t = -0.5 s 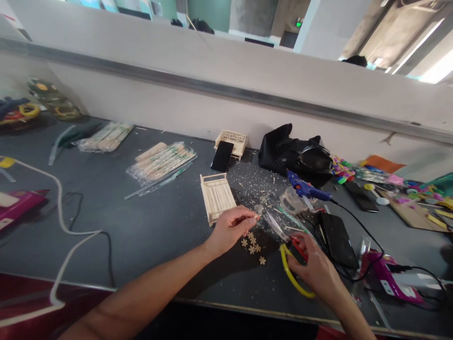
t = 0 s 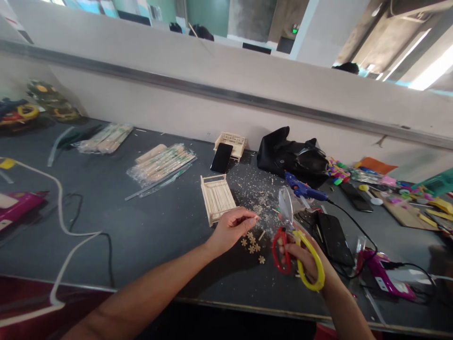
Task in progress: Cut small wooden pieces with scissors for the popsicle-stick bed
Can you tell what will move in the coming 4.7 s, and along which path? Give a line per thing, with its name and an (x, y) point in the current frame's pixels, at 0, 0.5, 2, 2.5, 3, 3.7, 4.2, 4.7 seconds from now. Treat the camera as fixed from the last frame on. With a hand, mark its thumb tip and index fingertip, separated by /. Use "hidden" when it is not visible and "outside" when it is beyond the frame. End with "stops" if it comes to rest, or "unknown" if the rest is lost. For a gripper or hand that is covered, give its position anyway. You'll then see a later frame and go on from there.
scissors with yellow and red handles: (292, 236) (286, 257) hidden hidden (324, 277) (269, 247) (270, 249) (270, 251)
small wooden stick piece: (257, 218) (258, 224) (271, 247) (259, 234) (257, 226) hidden hidden hidden
left hand: (259, 220)/(260, 222) (262, 225)/(263, 228) (275, 251)/(269, 251) (257, 235)/(254, 232) (256, 224)/(259, 224) (257, 229)/(254, 232) (256, 230)/(252, 234) (255, 232)/(251, 235)
right hand: (283, 244)/(276, 231) (275, 255)/(268, 244) unknown

